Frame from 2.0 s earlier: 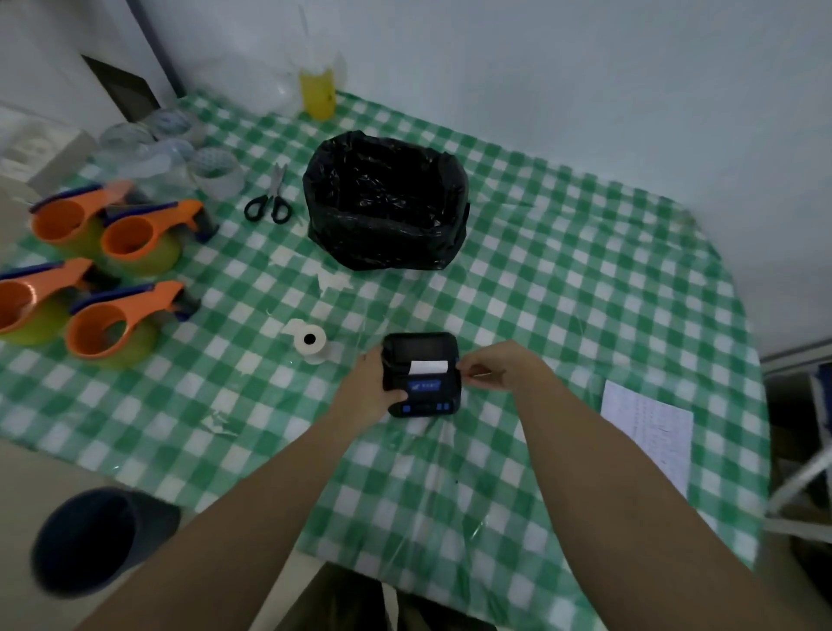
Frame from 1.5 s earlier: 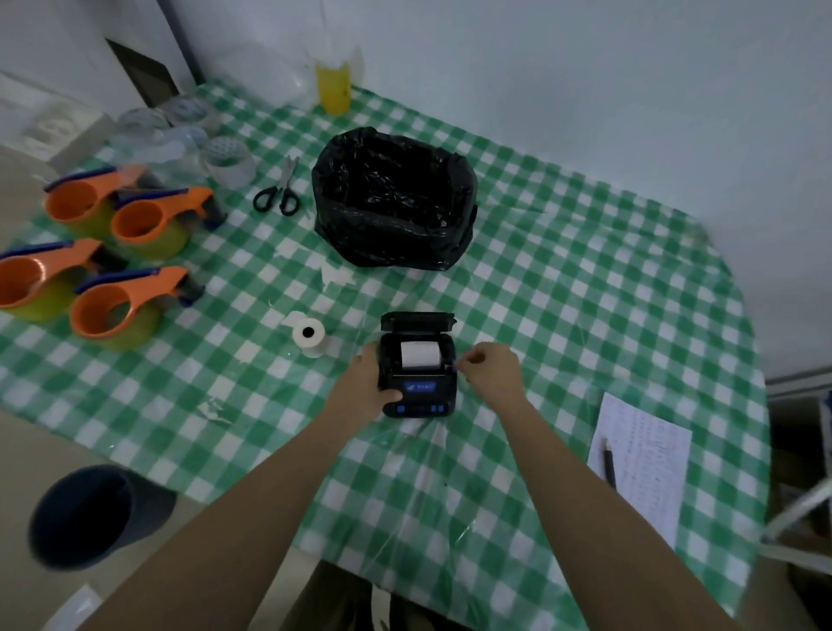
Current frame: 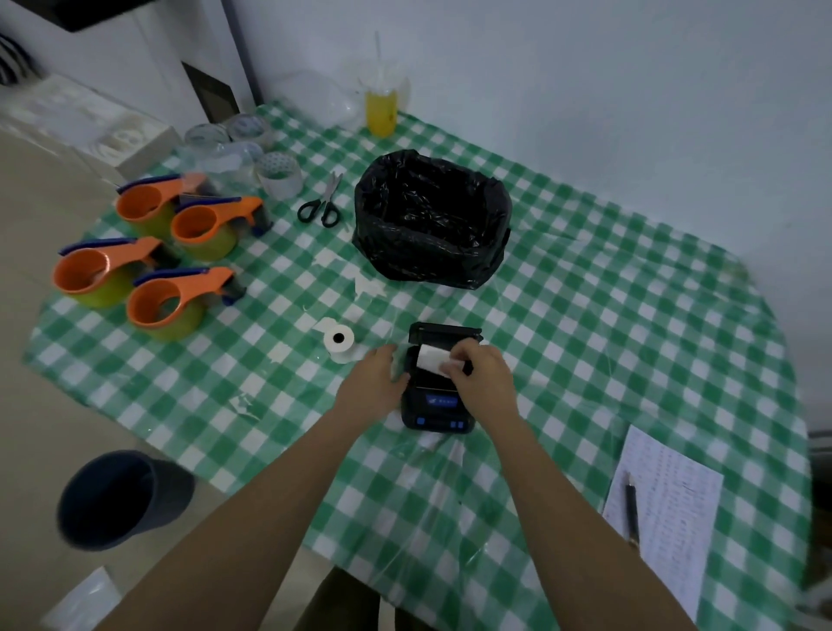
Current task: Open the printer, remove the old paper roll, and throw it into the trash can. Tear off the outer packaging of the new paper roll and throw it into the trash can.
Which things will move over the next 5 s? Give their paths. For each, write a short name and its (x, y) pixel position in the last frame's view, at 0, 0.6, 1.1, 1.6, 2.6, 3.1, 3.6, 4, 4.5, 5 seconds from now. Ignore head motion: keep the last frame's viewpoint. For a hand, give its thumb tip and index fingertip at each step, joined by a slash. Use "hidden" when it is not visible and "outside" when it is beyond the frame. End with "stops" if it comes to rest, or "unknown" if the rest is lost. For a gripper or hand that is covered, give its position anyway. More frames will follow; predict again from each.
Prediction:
small used white paper roll: (437, 360) (440, 209) (423, 225) stops
full white paper roll: (339, 341) (339, 341) (340, 336) (410, 338) (487, 345) (488, 341) (484, 341) (485, 354) (454, 338) (417, 262)
red-bordered white sealing sticker: hidden hidden hidden hidden (478, 324) (480, 330) (477, 334) (475, 338) (501, 321) (462, 205)
left hand: (407, 372)/(394, 342) (377, 257)/(378, 251) (350, 356)/(339, 321) (406, 356)/(417, 320) (464, 308)/(473, 317) (477, 306)/(476, 314) (477, 309)/(472, 323) (472, 303)/(477, 334) (444, 298)/(446, 313) (411, 239)/(405, 269)
right hand: (443, 363)/(451, 360) (434, 206)/(462, 181) (415, 331)/(411, 325) (427, 329)/(424, 318) (494, 342)/(498, 318) (499, 320)/(489, 311) (493, 323)/(486, 322) (494, 330)/(486, 332) (525, 319)/(519, 315) (462, 209)/(463, 210)

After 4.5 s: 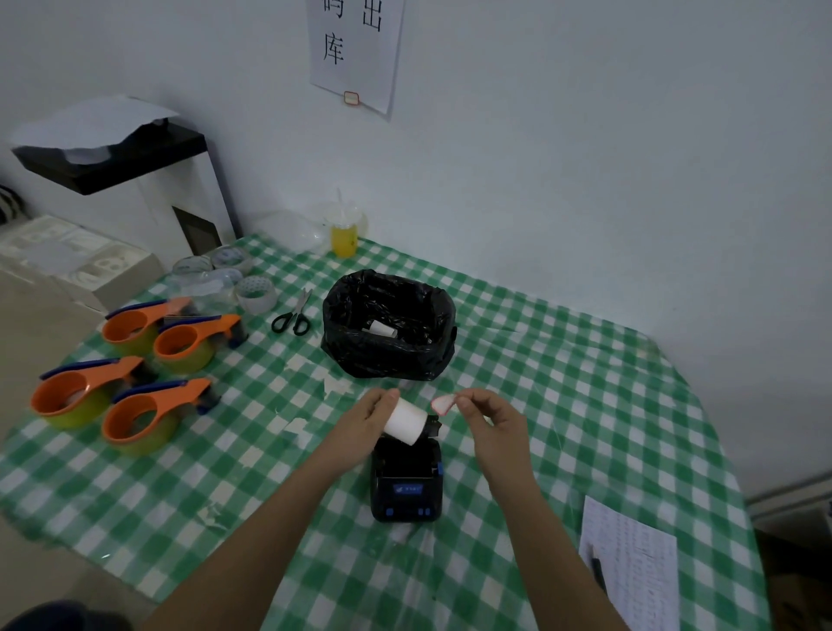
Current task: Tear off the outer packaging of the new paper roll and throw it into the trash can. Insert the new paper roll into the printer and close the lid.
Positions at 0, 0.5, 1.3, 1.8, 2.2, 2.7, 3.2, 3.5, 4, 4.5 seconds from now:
full white paper roll: (404, 422) (373, 363) (385, 360) (400, 417) (409, 419) (416, 418) (416, 408) (415, 408) (421, 409) (417, 431)
red-bordered white sealing sticker: (443, 405) (410, 312) hidden hidden hidden hidden hidden hidden hidden hidden
left hand: (397, 390)/(401, 403) (369, 343)/(366, 368) (378, 340)/(385, 360) (383, 385)/(401, 405) (411, 427)/(408, 395) (411, 430)/(413, 394) (414, 422)/(408, 393) (416, 404)/(413, 391) (420, 398)/(424, 387) (410, 424)/(409, 423)
right hand: (462, 401)/(456, 398) (410, 315)/(412, 317) (398, 366)/(396, 352) (411, 430)/(414, 414) (422, 439)/(423, 417) (441, 410)/(432, 406) (430, 407)/(427, 402) (424, 398)/(424, 383) (428, 398)/(432, 384) (419, 438)/(419, 420)

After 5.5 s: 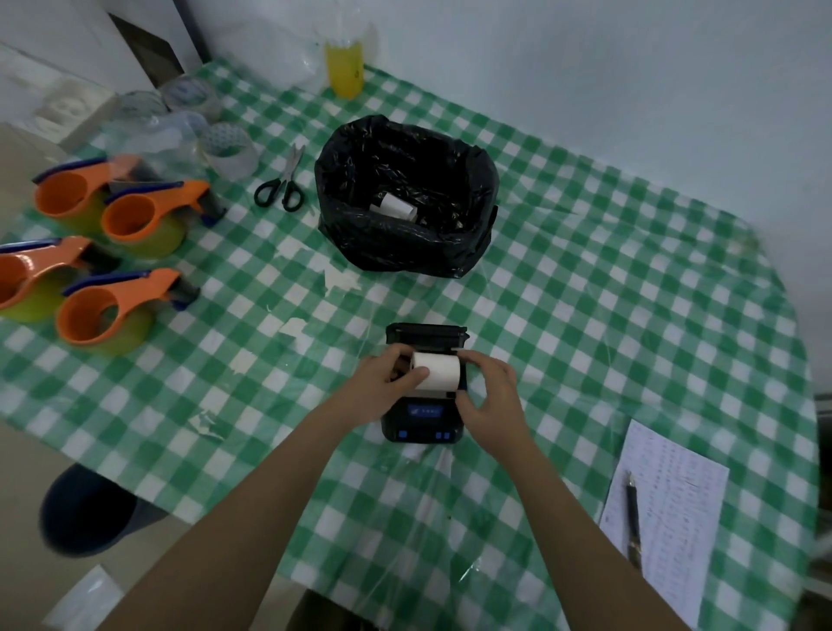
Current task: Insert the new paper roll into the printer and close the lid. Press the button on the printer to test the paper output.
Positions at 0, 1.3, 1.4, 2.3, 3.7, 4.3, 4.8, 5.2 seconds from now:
left hand: (427, 368)/(420, 354) (405, 324)/(403, 319) (411, 330)/(415, 317) (408, 414)/(413, 373) (399, 432)/(387, 378) (399, 432)/(382, 384) stops
right hand: (460, 391)/(461, 352) (446, 397)/(440, 398) (445, 403)/(442, 400) (437, 409)/(438, 387) (461, 427)/(467, 408) (461, 427)/(464, 416) stops

